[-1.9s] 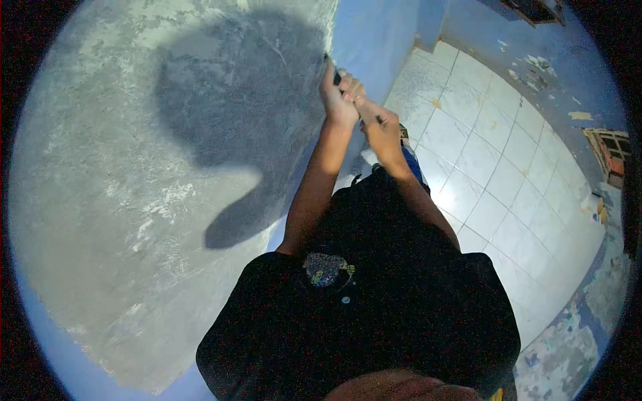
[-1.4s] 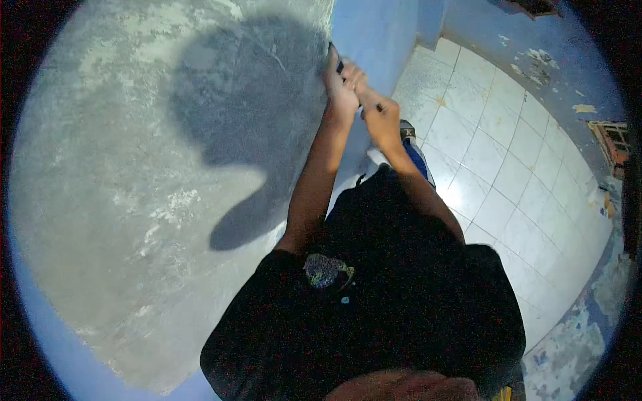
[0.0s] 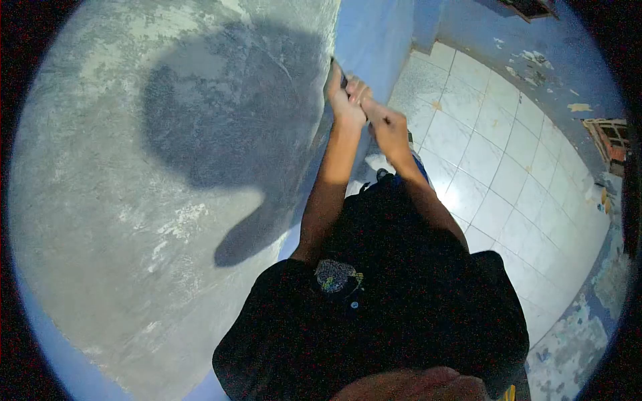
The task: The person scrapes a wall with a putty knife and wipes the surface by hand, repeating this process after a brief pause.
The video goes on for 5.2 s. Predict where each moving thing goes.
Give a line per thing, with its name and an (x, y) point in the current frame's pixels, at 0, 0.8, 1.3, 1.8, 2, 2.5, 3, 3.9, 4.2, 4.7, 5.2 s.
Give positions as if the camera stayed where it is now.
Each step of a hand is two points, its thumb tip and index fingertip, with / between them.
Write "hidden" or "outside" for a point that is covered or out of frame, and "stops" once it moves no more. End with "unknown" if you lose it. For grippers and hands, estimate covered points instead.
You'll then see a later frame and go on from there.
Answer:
putty knife with black handle: (353, 92) (358, 94) (356, 106) (355, 91) (348, 97) (350, 102) (357, 87) (364, 66) (366, 73) (419, 9) outside
left hand: (329, 65)/(347, 80) (331, 62)/(347, 77) (326, 72)/(341, 85) (329, 61)/(346, 75) (326, 72)/(339, 86) (330, 77)/(337, 88) (343, 64)/(350, 73) (348, 35)/(367, 39) (349, 40)/(361, 39) (334, 5)/outside outside
right hand: (368, 107)/(367, 118) (372, 103)/(365, 105) (366, 110)/(361, 117) (367, 104)/(365, 115) (361, 110)/(362, 122) (360, 118)/(356, 117) (368, 103)/(365, 103) (378, 80)/(377, 70) (375, 87)/(377, 95) (427, 21)/(422, 36) outside

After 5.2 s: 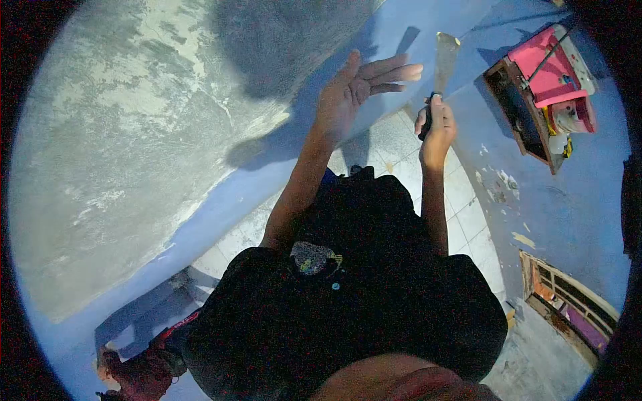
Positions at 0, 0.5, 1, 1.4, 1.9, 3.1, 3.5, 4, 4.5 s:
putty knife with black handle: (438, 88) (352, 131) (285, 180) (278, 186) (285, 176) (278, 143) (274, 152) (280, 142) (276, 155)
left hand: (352, 54)/(401, 59) (309, 99)/(318, 98) (245, 158)/(252, 161) (226, 170)/(237, 171) (239, 162)/(260, 155) (280, 110)/(281, 122) (271, 118)/(273, 132) (282, 113)/(279, 124) (272, 115)/(274, 133)
right hand: (437, 100)/(426, 105) (352, 151)/(350, 156) (288, 201)/(298, 191) (280, 208)/(290, 197) (276, 196)/(287, 182) (278, 163)/(280, 154) (275, 173)/(279, 161) (283, 164)/(284, 159) (277, 172)/(280, 162)

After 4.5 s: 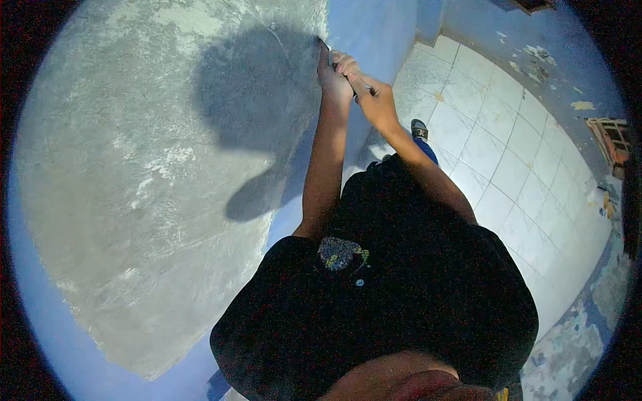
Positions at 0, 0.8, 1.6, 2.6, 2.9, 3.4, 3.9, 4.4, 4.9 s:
putty knife with black handle: (341, 72) (340, 69) (341, 57) (341, 67) (340, 72) (344, 60) (337, 64) (346, 57) (342, 57)
left hand: (317, 47)/(329, 55) (317, 43)/(329, 53) (323, 25)/(332, 38) (320, 40)/(332, 51) (315, 42)/(328, 56) (321, 36)/(333, 50) (311, 32)/(327, 47) (316, 30)/(333, 48) (319, 29)/(330, 45)
right hand: (352, 80)/(349, 76) (352, 76)/(350, 72) (350, 62)/(350, 65) (355, 75)/(353, 73) (351, 78)/(347, 77) (354, 67)/(352, 74) (348, 70)/(345, 69) (354, 68)/(350, 71) (351, 64)/(348, 65)

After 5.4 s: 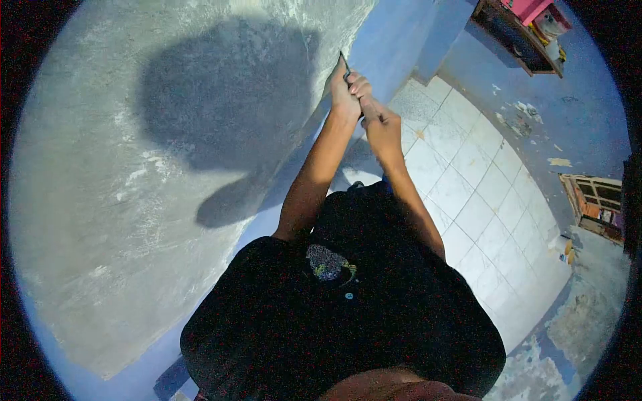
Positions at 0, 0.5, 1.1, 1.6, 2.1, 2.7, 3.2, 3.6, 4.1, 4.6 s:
putty knife with black handle: (354, 90) (365, 77) (358, 89) (360, 87) (358, 102) (323, 157) (317, 183) (313, 182) (302, 197) (305, 199)
left hand: (338, 58)/(347, 75) (349, 48)/(358, 64) (343, 57)/(353, 75) (339, 51)/(351, 69) (348, 58)/(353, 73) (327, 122)/(331, 129) (313, 149)/(320, 151) (310, 149)/(312, 163) (291, 167)/(296, 179) (294, 169)/(300, 182)
right hand: (366, 99)/(359, 107) (371, 95)/(367, 103) (368, 100)/(362, 109) (369, 102)/(371, 93) (373, 109)/(400, 79) (162, 61)/(125, 1) unknown

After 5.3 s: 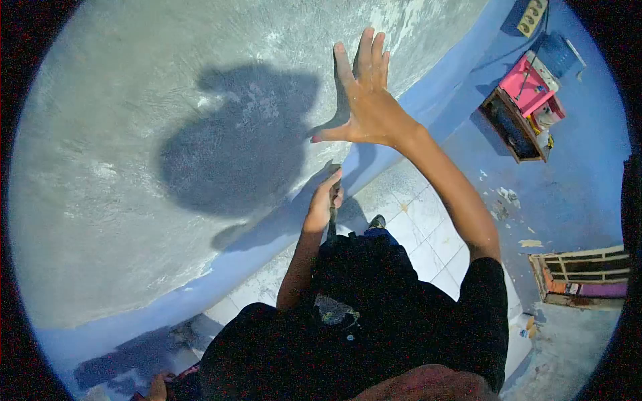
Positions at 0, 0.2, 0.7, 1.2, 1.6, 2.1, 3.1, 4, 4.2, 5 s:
putty knife with black handle: (333, 203) (355, 193) (377, 180) (378, 177) (368, 201) (347, 237) (384, 128) (374, 138) (374, 173) (403, 183)
left hand: (339, 173)/(341, 182) (364, 165)/(363, 180) (386, 152)/(385, 162) (384, 150)/(384, 164) (365, 175)/(369, 179) (342, 222)/(348, 218) (393, 128)/(380, 142) (382, 135)/(369, 149) (379, 160)/(379, 176) (394, 179)/(402, 184)
right hand: (321, 139)/(336, 47) (324, 142)/(338, 47) (321, 137)/(341, 42) (320, 139)/(337, 50) (319, 134)/(331, 51) (424, 241)/(427, 238) (447, 268)/(442, 268) (445, 279)/(440, 281) (449, 252)/(446, 249) (406, 176)/(408, 156)

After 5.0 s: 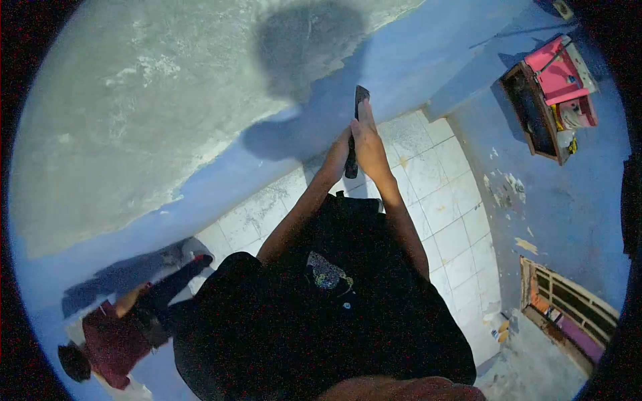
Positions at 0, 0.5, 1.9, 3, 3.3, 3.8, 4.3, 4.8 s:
putty knife with black handle: (356, 132) (323, 80) (327, 75) (332, 74) (336, 76) (350, 67) (342, 69) (355, 65)
left hand: (349, 126)/(363, 134) (320, 67)/(334, 76) (312, 81)/(323, 91) (321, 80)/(333, 85) (327, 81)/(338, 83) (335, 80)/(346, 82) (334, 73)/(345, 79) (343, 74)/(352, 79)
right hand: (354, 124)/(364, 102) (324, 65)/(350, 53) (330, 67)/(353, 48) (337, 66)/(359, 44) (342, 63)/(362, 44) (350, 62)/(369, 40) (350, 59)/(369, 37) (357, 59)/(376, 37)

